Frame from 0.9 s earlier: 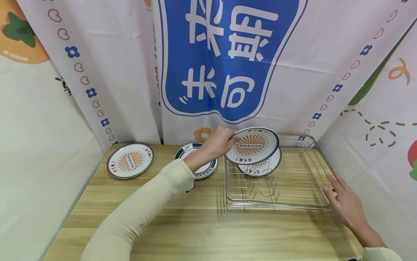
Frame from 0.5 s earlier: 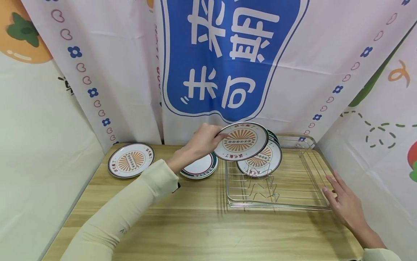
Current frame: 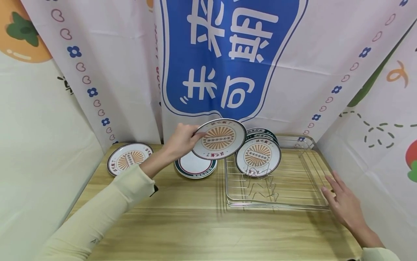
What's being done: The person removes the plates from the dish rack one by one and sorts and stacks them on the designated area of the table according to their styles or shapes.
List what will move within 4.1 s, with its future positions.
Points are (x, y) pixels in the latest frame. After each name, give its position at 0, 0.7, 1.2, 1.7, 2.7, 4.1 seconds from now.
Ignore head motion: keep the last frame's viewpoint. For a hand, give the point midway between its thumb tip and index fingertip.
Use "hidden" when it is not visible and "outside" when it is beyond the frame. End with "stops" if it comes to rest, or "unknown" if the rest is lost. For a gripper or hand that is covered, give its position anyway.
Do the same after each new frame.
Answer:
white plate with orange sunburst: (218, 138) (171, 134) (142, 135) (131, 146) (128, 158) (134, 159)
left hand: (201, 134) (149, 136) (122, 141) (112, 153) (108, 165) (114, 171)

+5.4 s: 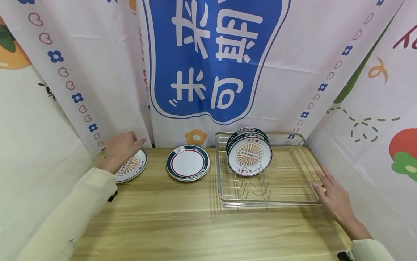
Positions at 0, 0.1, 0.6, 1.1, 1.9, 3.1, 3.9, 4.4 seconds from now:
white plate with orange sunburst: (249, 156) (249, 156) (249, 156) (249, 156) (250, 156) (250, 157) (250, 146) (243, 135)
left hand: (136, 142) (145, 140) (194, 137) (226, 142) (233, 148) (234, 152) (233, 142) (222, 132)

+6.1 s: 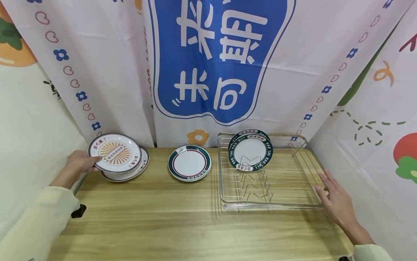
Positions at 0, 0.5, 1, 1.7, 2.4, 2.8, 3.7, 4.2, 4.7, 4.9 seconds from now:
white plate with orange sunburst: (115, 153) hidden hidden (122, 164) (125, 162) stops

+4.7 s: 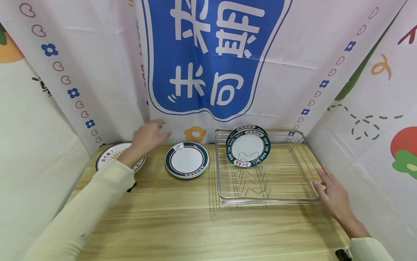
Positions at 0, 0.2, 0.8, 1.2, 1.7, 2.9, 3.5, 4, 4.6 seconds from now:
green-rimmed plate with white lettering: (248, 148) (248, 148) (248, 148) (249, 148) (249, 149) (245, 136) (214, 133) (167, 149) (146, 179)
left hand: (162, 128) (184, 127) (225, 133) (232, 140) (236, 142) (230, 132) (196, 130) (149, 147) (128, 173)

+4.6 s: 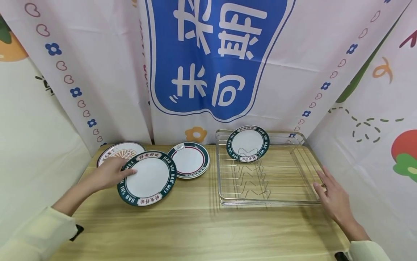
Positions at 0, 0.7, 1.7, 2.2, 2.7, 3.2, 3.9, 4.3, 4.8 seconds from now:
green-rimmed plate with white lettering: (147, 178) (152, 205) (152, 210) stops
left hand: (130, 173) (136, 196) (135, 200) (132, 205) (129, 205) (135, 185) (173, 149) (198, 134) (219, 130)

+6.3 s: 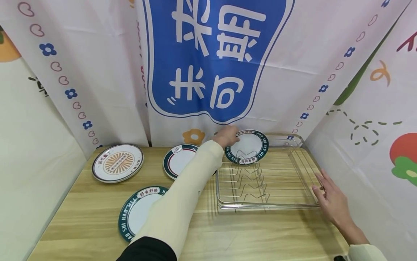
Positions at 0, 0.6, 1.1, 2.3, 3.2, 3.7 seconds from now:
green-rimmed plate with white lettering: (246, 146) (247, 145) (247, 140) (220, 131) (164, 160) (150, 184)
left hand: (233, 140) (231, 140) (232, 136) (201, 128) (144, 159) (128, 181)

